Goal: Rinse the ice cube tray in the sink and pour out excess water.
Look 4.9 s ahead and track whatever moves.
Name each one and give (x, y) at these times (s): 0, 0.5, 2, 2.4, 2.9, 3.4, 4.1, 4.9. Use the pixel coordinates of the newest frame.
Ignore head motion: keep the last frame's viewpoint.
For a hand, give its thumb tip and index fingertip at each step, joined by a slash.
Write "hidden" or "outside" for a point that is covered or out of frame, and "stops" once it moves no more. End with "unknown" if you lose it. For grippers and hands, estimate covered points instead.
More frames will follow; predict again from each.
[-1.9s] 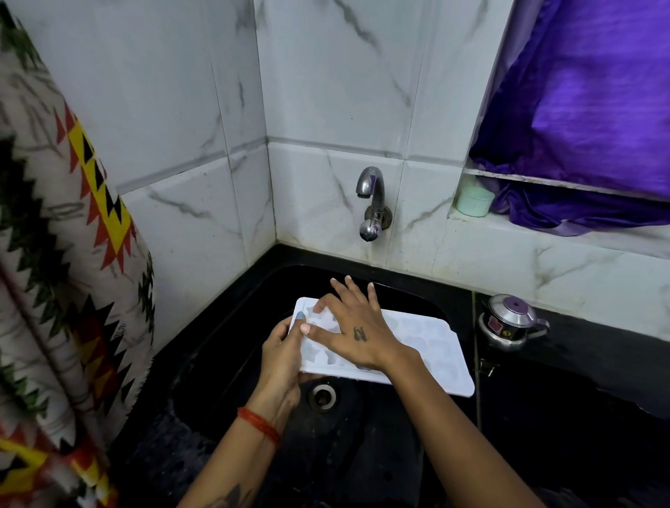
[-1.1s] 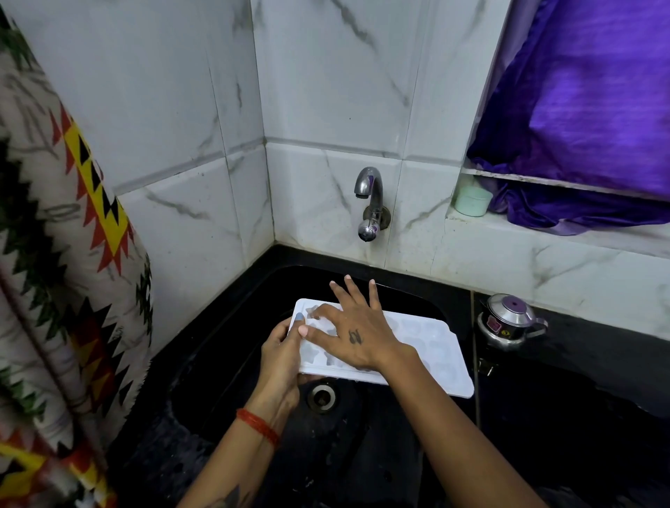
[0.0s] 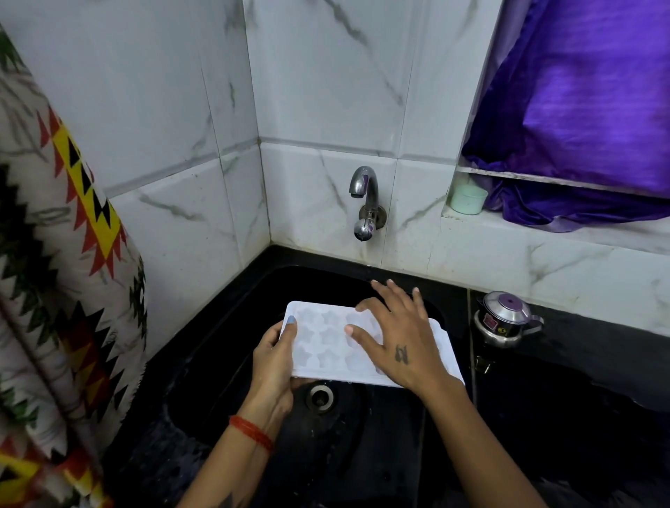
white ice cube tray: (368, 347) (353, 340) (350, 335) (351, 335) stops
left hand: (294, 315)/(303, 317) (282, 315)/(290, 318) (280, 311)/(286, 318) (281, 311)/(287, 320) (280, 310)/(287, 318) (281, 311)/(286, 320) (281, 312)/(287, 321) (284, 310)/(292, 318)
right hand: (350, 324)/(356, 309) (401, 340)/(418, 343) (393, 344)/(402, 335) (389, 336)/(401, 328) (376, 337)/(379, 330) (377, 339)/(383, 334) (376, 340)/(384, 339) (360, 335)/(367, 324)

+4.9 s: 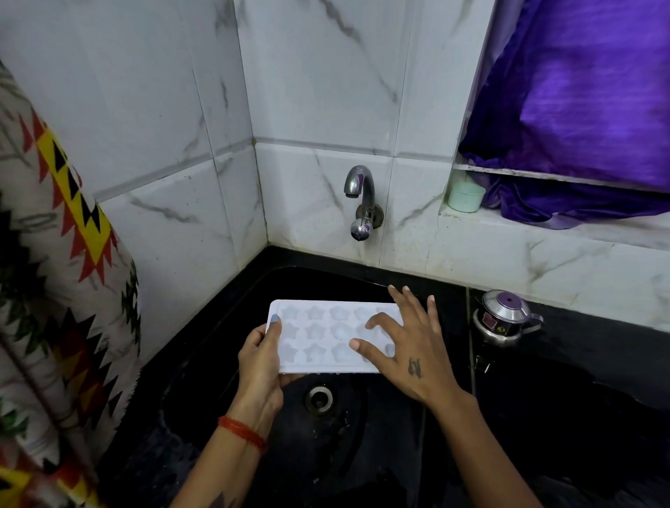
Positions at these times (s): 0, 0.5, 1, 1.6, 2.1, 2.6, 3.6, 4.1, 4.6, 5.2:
white ice cube tray: (352, 337) (352, 338) (353, 339) (356, 340) (361, 338) (363, 341) (363, 342) stops
left hand: (279, 313)/(287, 321) (280, 313)/(288, 321) (280, 314)/(288, 321) (283, 316)/(290, 323) (285, 312)/(293, 319) (287, 313)/(296, 321) (287, 314)/(296, 323) (289, 314)/(298, 323) stops
right hand: (355, 338)/(364, 326) (352, 345)/(357, 335) (352, 347)/(356, 331) (354, 339)/(360, 326) (333, 344)/(336, 331) (337, 343)/(346, 342) (331, 338)/(339, 324) (309, 347)/(312, 333) (310, 347)/(317, 335) (315, 345)/(321, 333)

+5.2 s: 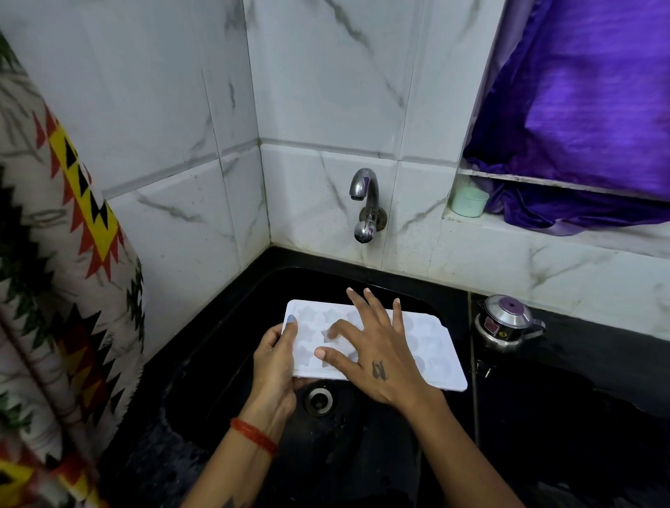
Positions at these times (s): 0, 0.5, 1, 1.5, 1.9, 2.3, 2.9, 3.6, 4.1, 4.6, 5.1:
white ice cube tray: (372, 345) (373, 344) (373, 346) (372, 348) (358, 340) (342, 333) (339, 332) (338, 331) (341, 333) stops
left hand: (296, 314)/(305, 321) (297, 313)/(306, 323) (298, 315)/(306, 326) (297, 316)/(308, 326) (282, 312)/(290, 321) (267, 309)/(274, 316) (264, 310)/(270, 318) (263, 309)/(270, 316) (264, 312)/(271, 320) (267, 311)/(274, 318) (269, 309)/(276, 318)
right hand: (320, 346)/(325, 334) (298, 333)/(298, 329) (297, 337)/(299, 337) (298, 342)/(294, 336) (340, 340)/(340, 325) (390, 355)/(405, 348) (389, 357)/(394, 351) (392, 355)/(392, 343) (391, 356)/(398, 346) (380, 353)/(371, 348) (381, 349)/(382, 357)

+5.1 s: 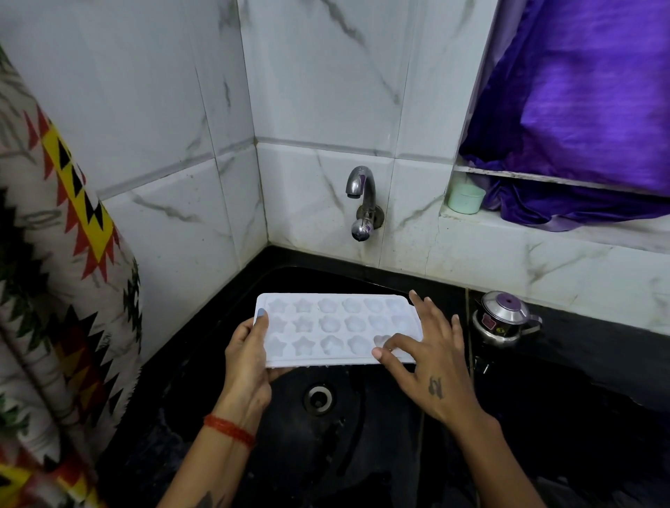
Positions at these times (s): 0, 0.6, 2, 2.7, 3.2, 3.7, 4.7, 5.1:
left hand: (267, 308)/(273, 316) (266, 310)/(273, 316) (269, 309)/(276, 317) (270, 309)/(277, 318) (272, 310)/(279, 318) (272, 311)/(280, 319) (275, 312)/(283, 318) (279, 309)/(287, 316)
right hand: (378, 346)/(380, 354) (378, 354)/(372, 355) (357, 346)/(359, 354) (355, 352)/(356, 357) (328, 350)/(327, 348) (326, 353)/(335, 360) (330, 356)/(337, 360) (312, 353)/(316, 344)

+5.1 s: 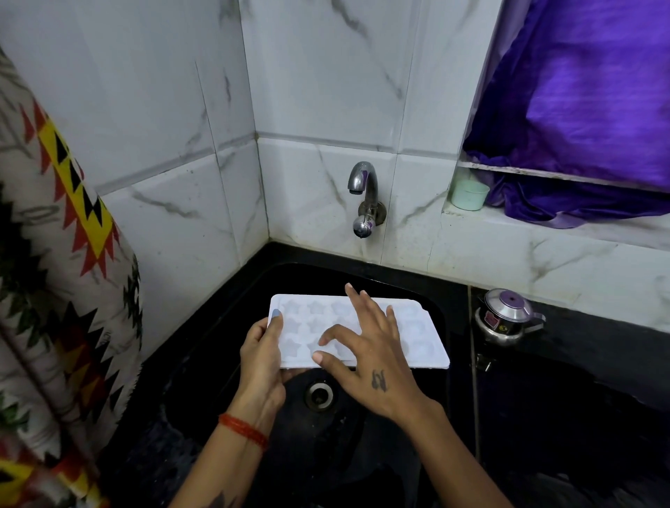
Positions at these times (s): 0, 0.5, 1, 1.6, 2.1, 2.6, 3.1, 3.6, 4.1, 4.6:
right hand: (313, 351)/(317, 342) (311, 353)/(313, 355) (312, 357)/(308, 353) (297, 354)/(293, 346) (296, 356)/(284, 353) (299, 357)/(289, 349) (386, 319)/(415, 292) (333, 320)/(363, 289) (278, 328)/(280, 294) (277, 349)/(267, 315)

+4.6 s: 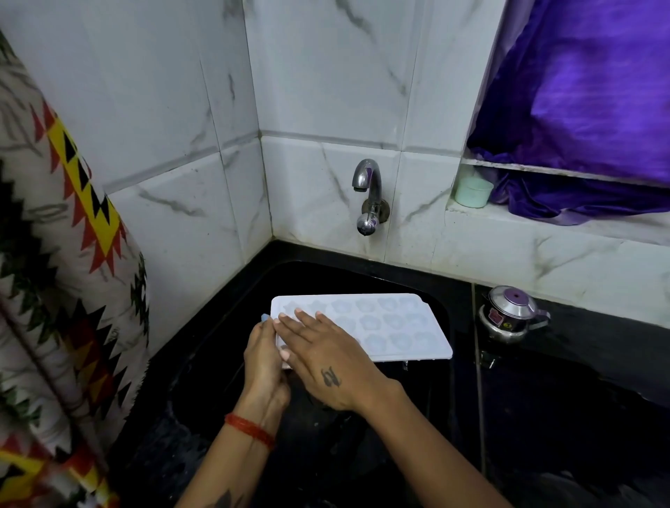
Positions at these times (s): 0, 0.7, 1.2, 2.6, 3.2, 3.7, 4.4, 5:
left hand: (275, 312)/(289, 315) (264, 306)/(283, 308) (267, 309)/(285, 312) (267, 305)/(286, 310) (258, 305)/(279, 308) (262, 306)/(282, 309) (281, 334)/(293, 339) (290, 355)/(301, 360)
right hand: (283, 346)/(273, 312) (354, 345)/(348, 320) (379, 323)/(406, 292) (289, 349)/(279, 322) (366, 343)/(361, 313) (413, 319)/(423, 304) (421, 320)/(419, 313) (414, 304)/(412, 292)

